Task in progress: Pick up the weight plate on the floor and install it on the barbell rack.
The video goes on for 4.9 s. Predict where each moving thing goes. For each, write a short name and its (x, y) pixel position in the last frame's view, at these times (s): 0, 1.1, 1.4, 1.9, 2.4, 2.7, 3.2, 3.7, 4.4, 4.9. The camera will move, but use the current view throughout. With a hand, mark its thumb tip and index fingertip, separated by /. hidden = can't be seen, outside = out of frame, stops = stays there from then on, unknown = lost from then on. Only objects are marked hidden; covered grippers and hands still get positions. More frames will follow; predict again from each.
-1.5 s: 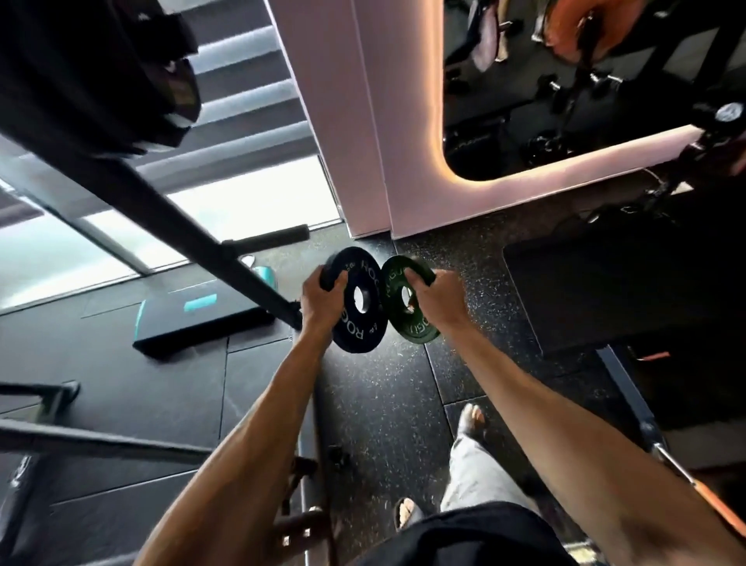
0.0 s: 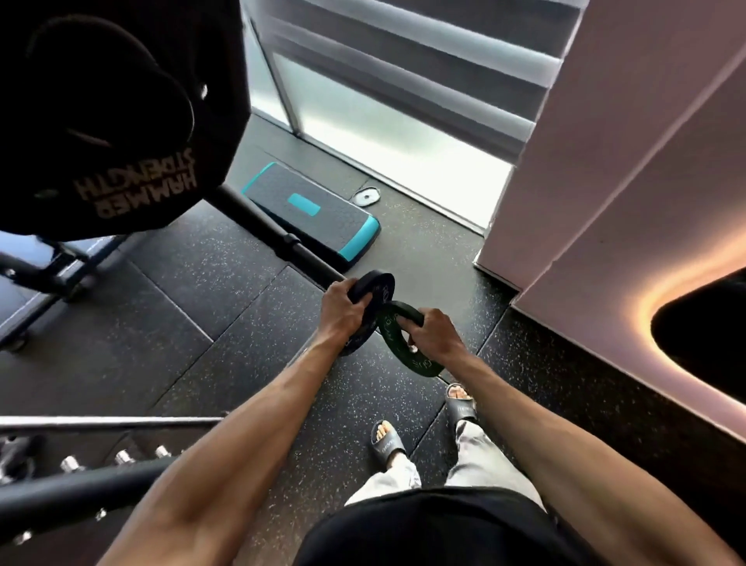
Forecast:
dark blue Rogue weight plate: (366, 310) (311, 248) (305, 258) stops
green Rogue weight plate: (409, 340) (375, 312) (373, 307) (366, 310) (333, 268) (325, 265) (320, 274) stops
left hand: (372, 298)/(368, 288) (294, 240)/(288, 231) (323, 290)/(336, 289) (351, 309)/(352, 308) (318, 275)/(316, 279) (315, 273)/(295, 263) (291, 525)/(285, 536) outside outside outside
right hand: (398, 316)/(404, 329) (373, 305)/(378, 302) (362, 297)/(366, 300) (364, 291)/(370, 289) (355, 248)/(357, 252) (362, 267)/(368, 275) (286, 446)/(296, 439) outside outside outside

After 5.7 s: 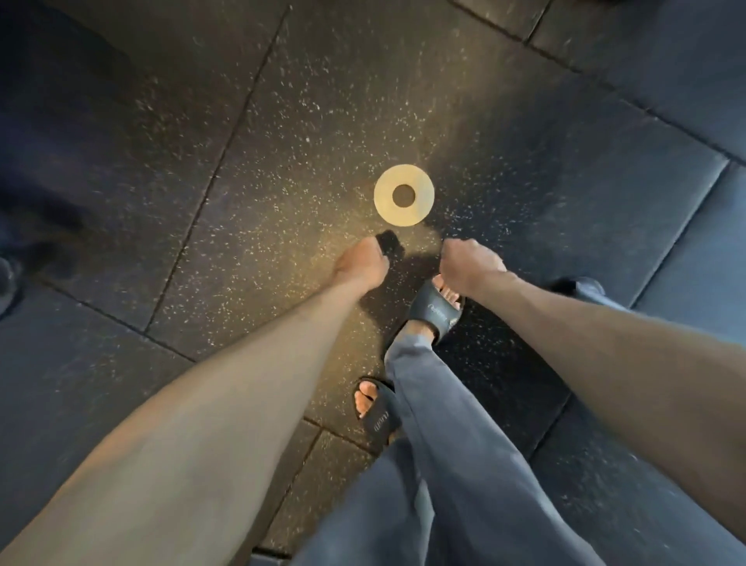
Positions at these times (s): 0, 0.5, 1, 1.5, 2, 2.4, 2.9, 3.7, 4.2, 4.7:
small yellow weight plate: (403, 195) (404, 195) (412, 211) (530, 257) hidden hidden hidden hidden hidden hidden
left hand: (382, 256)/(378, 259) (395, 196)/(369, 192) (402, 205)/(381, 202) (536, 240)/(476, 224) unknown
right hand: (451, 261)/(448, 261) (417, 198)/(440, 179) (430, 205)/(445, 195) (576, 263)/(606, 268) unknown

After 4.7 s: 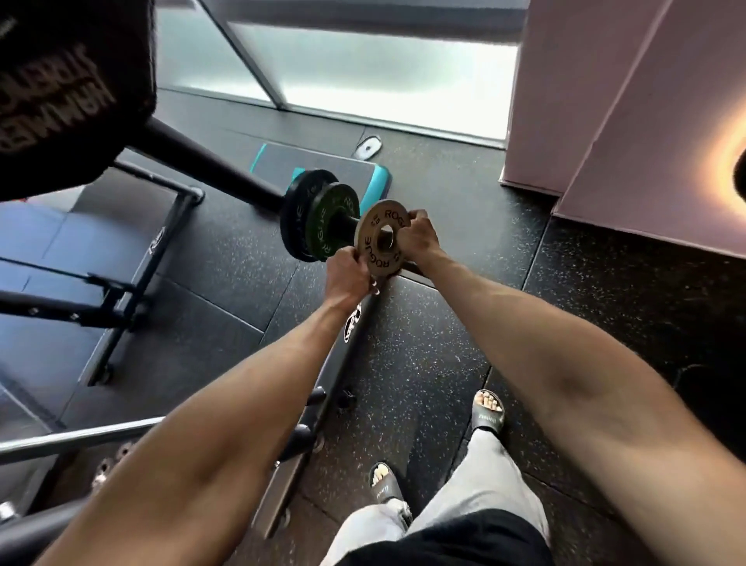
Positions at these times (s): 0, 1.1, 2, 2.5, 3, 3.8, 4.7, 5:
left hand: (366, 256)/(367, 269) (309, 298)/(310, 305) outside outside outside outside outside outside
right hand: (402, 234)/(407, 222) (323, 225)/(320, 218) outside outside outside outside outside outside

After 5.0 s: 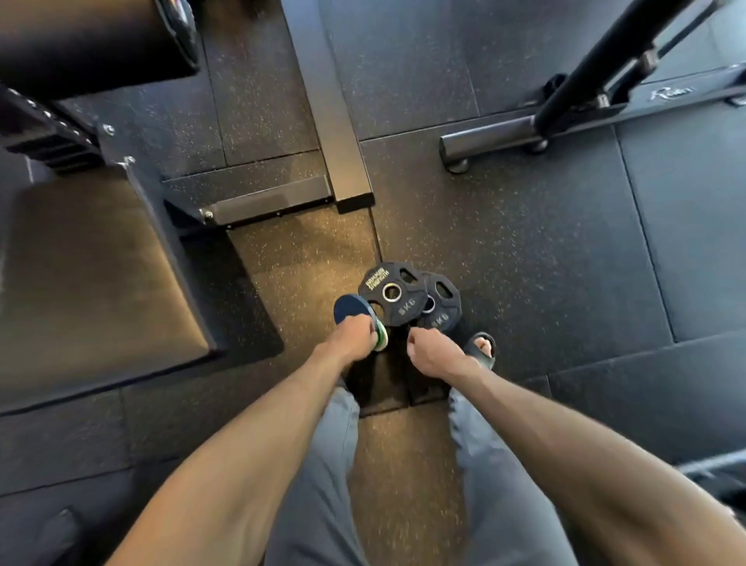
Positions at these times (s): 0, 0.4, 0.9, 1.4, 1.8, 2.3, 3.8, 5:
black 5 kg Hammer Strength plate: (392, 293) (392, 293) (391, 293) (390, 290) (413, 286) (425, 175) hidden hidden
left hand: (373, 328)/(371, 333) (391, 305)/(394, 312) (383, 312)/(388, 325) (383, 311)/(393, 325) (390, 306)/(402, 320) (372, 188)/(387, 218) unknown
right hand: (411, 340)/(414, 344) (416, 285)/(420, 279) (407, 276)/(412, 266) (409, 267)/(408, 258) (443, 266)/(445, 261) (490, 153)/(499, 150) unknown

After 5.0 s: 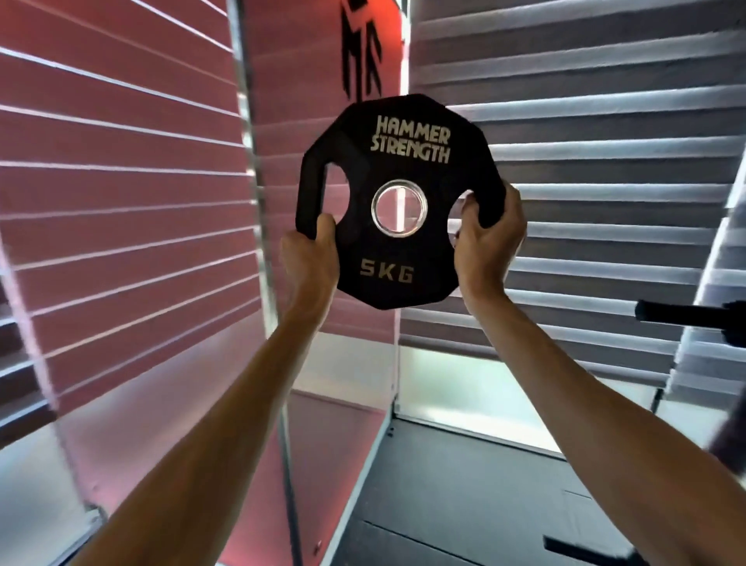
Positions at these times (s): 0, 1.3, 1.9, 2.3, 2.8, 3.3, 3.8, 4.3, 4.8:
black 5 kg Hammer Strength plate: (399, 208) (643, 293) (661, 319) (676, 331) (736, 332) outside outside hidden hidden
left hand: (328, 221)/(331, 248) (587, 280)/(575, 291) (613, 305)/(598, 311) (630, 316)/(613, 319) (679, 315)/(658, 319) (689, 305)/(691, 328) (649, 445)/(639, 447) outside outside
right hand: (478, 199)/(490, 185) (668, 285)/(698, 279) (676, 308)/(698, 303) (690, 320)/(713, 317) outside (742, 330)/outside (677, 489)/(683, 517) outside outside

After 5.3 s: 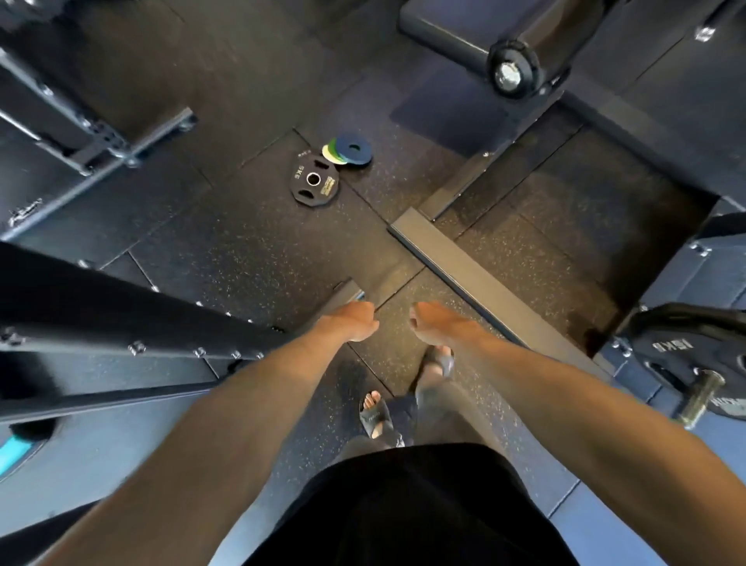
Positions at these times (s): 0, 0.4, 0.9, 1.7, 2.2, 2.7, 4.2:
black 5 kg Hammer Strength plate: (314, 180) (314, 180) (314, 180) (314, 180) (314, 181) (316, 184) (350, 149)
left hand: (376, 322)/(365, 321) (357, 225)/(349, 232) (321, 162)/(319, 174) (307, 177)/(309, 187) (310, 193)/(301, 207) (307, 199)/(305, 206) (327, 169)/(317, 182)
right hand: (415, 321)/(425, 331) (394, 224)/(398, 230) (355, 150)/(359, 157) (319, 142)/(324, 146) (323, 162)/(325, 156) (323, 164)/(326, 159) (373, 116)/(380, 114)

